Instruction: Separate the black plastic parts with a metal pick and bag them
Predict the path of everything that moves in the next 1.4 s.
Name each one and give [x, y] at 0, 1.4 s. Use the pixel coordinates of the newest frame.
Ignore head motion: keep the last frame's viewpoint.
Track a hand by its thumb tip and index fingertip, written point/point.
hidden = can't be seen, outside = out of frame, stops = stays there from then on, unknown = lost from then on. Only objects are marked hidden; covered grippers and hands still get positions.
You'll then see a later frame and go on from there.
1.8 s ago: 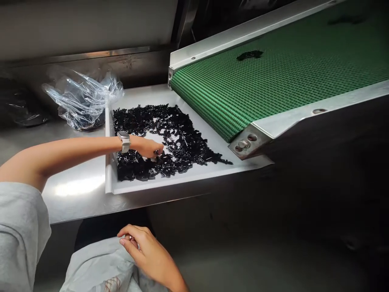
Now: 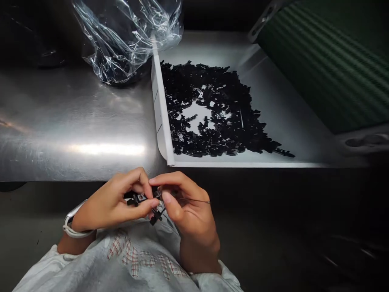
thin metal pick: [194, 200] [205, 184]
first bunch of black plastic parts: [150, 204] [157, 190]
left hand: [164, 208]/[146, 201] [145, 180]/[146, 200]
right hand: [155, 189]/[144, 187] [162, 179]/[167, 184]

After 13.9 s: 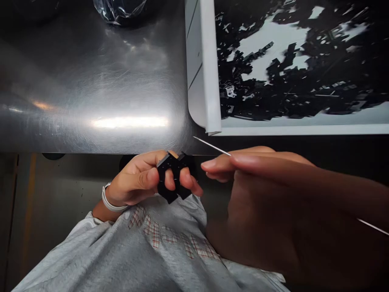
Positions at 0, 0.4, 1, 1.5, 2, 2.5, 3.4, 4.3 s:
thin metal pick: hidden [221, 160] [215, 160] [206, 156] [244, 155] [255, 164] [218, 163] [211, 170]
first bunch of black plastic parts: [175, 176] [175, 177] [177, 176] [180, 177] [176, 174] [170, 155] [168, 156] [178, 158]
left hand: [147, 165]/[169, 190] [147, 165]/[169, 196] [163, 165]/[175, 191] [173, 168]/[170, 189] [159, 160]/[167, 187] [156, 145]/[167, 163] [151, 150]/[165, 164] [162, 167]/[175, 176]

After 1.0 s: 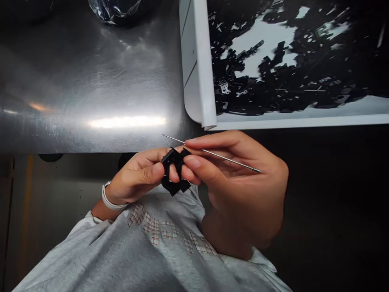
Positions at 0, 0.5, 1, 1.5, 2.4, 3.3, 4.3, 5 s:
thin metal pick: [211, 153] [203, 149] [238, 147] [249, 155] [214, 156] [208, 163] hidden [205, 152]
first bunch of black plastic parts: [176, 170] [178, 171] [175, 169] [168, 151] [166, 152] [176, 154] [178, 159] [173, 152]
left hand: [161, 160]/[174, 186] [171, 163]/[169, 184] [157, 155]/[166, 183] [155, 140]/[165, 159] [149, 146]/[164, 160] [161, 162]/[174, 171] [162, 164]/[171, 153] [170, 157]/[173, 153]
right hand: [174, 153]/[187, 144] [166, 159]/[182, 142] [209, 139]/[215, 134] [242, 147]/[210, 148] [172, 169]/[209, 150] [167, 165]/[189, 155] unknown

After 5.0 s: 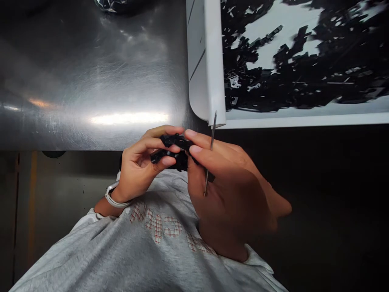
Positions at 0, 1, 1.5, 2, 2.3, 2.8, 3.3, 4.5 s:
thin metal pick: [210, 152] [238, 146] [310, 141] outside outside hidden hidden [243, 161]
first bunch of black plastic parts: [175, 152] [150, 134] hidden hidden hidden hidden hidden hidden
left hand: [172, 157]/[175, 153] [153, 140]/[154, 138] unknown
right hand: [186, 151]/[175, 150] [195, 157]/[201, 145] unknown

